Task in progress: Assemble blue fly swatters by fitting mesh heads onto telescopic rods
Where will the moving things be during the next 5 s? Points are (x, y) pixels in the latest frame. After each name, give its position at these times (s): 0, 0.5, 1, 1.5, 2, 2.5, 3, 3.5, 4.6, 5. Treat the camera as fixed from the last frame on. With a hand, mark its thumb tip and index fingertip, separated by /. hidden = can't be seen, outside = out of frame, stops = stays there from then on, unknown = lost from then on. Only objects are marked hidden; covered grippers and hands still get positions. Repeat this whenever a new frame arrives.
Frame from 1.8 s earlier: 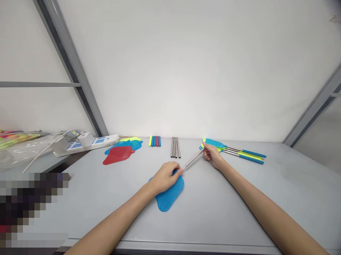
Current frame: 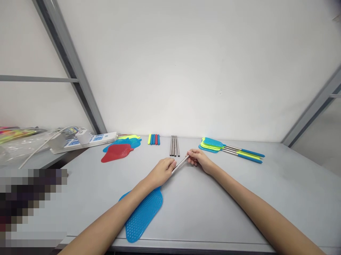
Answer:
blue mesh swatter head: (142, 210) (176, 161) (176, 173) (172, 177) (172, 176) (174, 175) (177, 173) (177, 173) (174, 173) (174, 174)
telescopic metal rod: (181, 164) (206, 148) (206, 156) (203, 160) (203, 160) (204, 160) (207, 156) (207, 157) (204, 159) (204, 159)
left hand: (177, 161)/(174, 171) (170, 151)/(168, 150) (174, 158)/(180, 160) (172, 160)/(172, 163) (173, 160)/(173, 163) (174, 159)/(179, 161) (178, 160)/(185, 161) (177, 161)/(184, 162) (176, 161)/(182, 162) (176, 162)/(181, 163)
right hand: (188, 151)/(189, 157) (220, 137)/(217, 144) (218, 143)/(217, 147) (214, 145)/(216, 154) (214, 148)/(216, 156) (215, 146)/(211, 145) (219, 145)/(222, 153) (217, 147)/(220, 154) (215, 149)/(218, 155) (215, 148)/(218, 156)

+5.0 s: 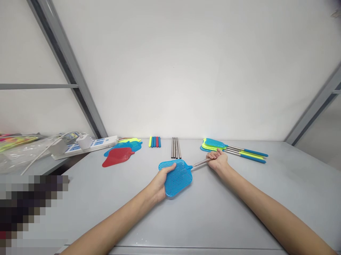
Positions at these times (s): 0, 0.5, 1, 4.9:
left hand: (178, 164)/(182, 165) (178, 165)/(182, 165) (177, 165)/(181, 166) (167, 157)/(177, 161)

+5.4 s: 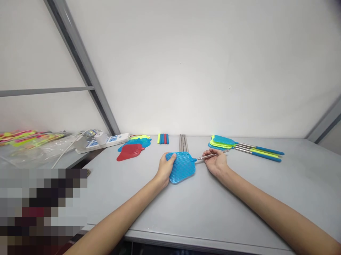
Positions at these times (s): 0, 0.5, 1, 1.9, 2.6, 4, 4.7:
blue mesh swatter head: (181, 166) (178, 163) (179, 168) (180, 173) (188, 186) (230, 176) (234, 182)
blue handle grip: (168, 139) (168, 139) (168, 139) (171, 145) (173, 143) (178, 146) (180, 147)
left hand: (176, 155)/(174, 155) (171, 151)/(171, 149) (178, 150)/(176, 145) (176, 151)/(176, 151) (167, 146)/(167, 142) (170, 146)/(172, 149) (172, 146)/(174, 149)
right hand: (211, 151)/(213, 151) (210, 151)/(210, 149) (210, 151)/(210, 149) (208, 150)/(209, 149) (206, 151)/(206, 149) (197, 150)/(190, 151) (198, 152)/(191, 151)

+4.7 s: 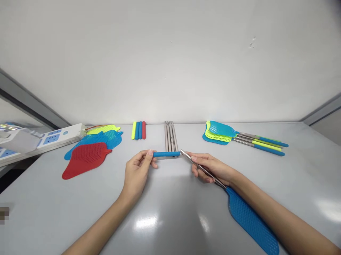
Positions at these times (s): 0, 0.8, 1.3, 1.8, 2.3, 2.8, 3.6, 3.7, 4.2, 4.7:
blue mesh swatter head: (250, 216) (258, 221) (257, 218) (258, 220) (260, 203) (265, 191) (251, 193) (247, 192) (231, 157) (230, 142)
telescopic metal rod: (201, 168) (200, 177) (205, 183) (204, 184) (207, 183) (206, 184) (200, 176) (197, 174) (187, 158) (186, 151)
blue handle grip: (166, 154) (160, 159) (167, 167) (167, 169) (172, 176) (179, 183) (165, 173) (161, 169) (154, 163) (151, 161)
left hand: (153, 152)/(157, 153) (155, 155)/(155, 153) (166, 164)/(161, 163) (166, 165)/(161, 164) (171, 174)/(172, 172) (177, 182)/(173, 188) (172, 173)/(166, 175) (168, 171)/(162, 172) (160, 161)/(154, 168) (156, 158)/(151, 166)
right hand: (193, 158)/(182, 154) (190, 169)/(178, 164) (189, 175)/(178, 176) (186, 173)/(182, 185) (186, 176)/(192, 186) (184, 179)/(194, 192) (193, 166)/(189, 177) (196, 164)/(192, 174) (217, 130)/(212, 133) (225, 125)/(220, 123)

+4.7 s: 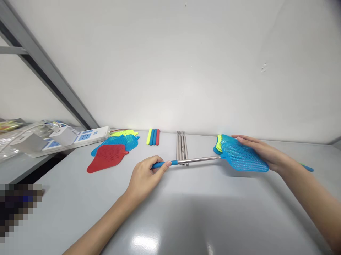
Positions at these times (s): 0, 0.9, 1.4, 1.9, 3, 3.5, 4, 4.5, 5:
blue mesh swatter head: (244, 155) (247, 159) (256, 165) (251, 167) (253, 165) (260, 181) (259, 196) (263, 204) (265, 199)
telescopic metal rod: (197, 159) (204, 170) (212, 184) (210, 185) (208, 184) (211, 200) (209, 212) (209, 207) (211, 210)
blue handle grip: (164, 164) (176, 179) (186, 196) (185, 197) (182, 194) (192, 205) (194, 214) (190, 205) (194, 210)
left hand: (169, 162)/(163, 170) (179, 178)/(175, 187) (191, 197)/(182, 210) (190, 193)/(181, 211) (190, 191)/(178, 204) (195, 206)/(188, 216) (196, 219)/(188, 221) (193, 207)/(183, 210) (191, 214)/(183, 216)
right hand: (238, 139)/(233, 136) (239, 151)/(231, 150) (247, 161)/(240, 158) (241, 162)/(235, 158) (216, 184)/(203, 178) (210, 198)/(219, 210) (205, 205)/(213, 223) (206, 203)/(208, 222) (210, 206)/(214, 223)

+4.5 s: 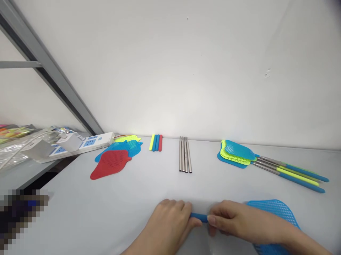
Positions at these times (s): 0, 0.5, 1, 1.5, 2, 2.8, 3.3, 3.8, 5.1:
blue mesh swatter head: (274, 220) (276, 214) (275, 221) (279, 218) (259, 248) (270, 217) (274, 218) (275, 219) (268, 212)
blue handle grip: (194, 217) (198, 223) (201, 234) (195, 220) (190, 213) (192, 218) (196, 221) (190, 207) (197, 221)
left hand: (197, 219)/(186, 223) (195, 227)/(187, 229) (204, 234)/(188, 236) (198, 221)/(186, 229) (193, 210)/(181, 218) (198, 218)/(182, 230) (201, 222)/(186, 229) (190, 197)/(187, 207) (199, 209)/(182, 234)
right hand: (211, 217)/(214, 237) (215, 219)/(220, 238) (216, 228)/(220, 248) (214, 220)/(217, 236) (223, 222)/(232, 244) (216, 218)/(228, 239) (216, 220)/(230, 242) (216, 216)/(231, 233) (220, 222)/(216, 230)

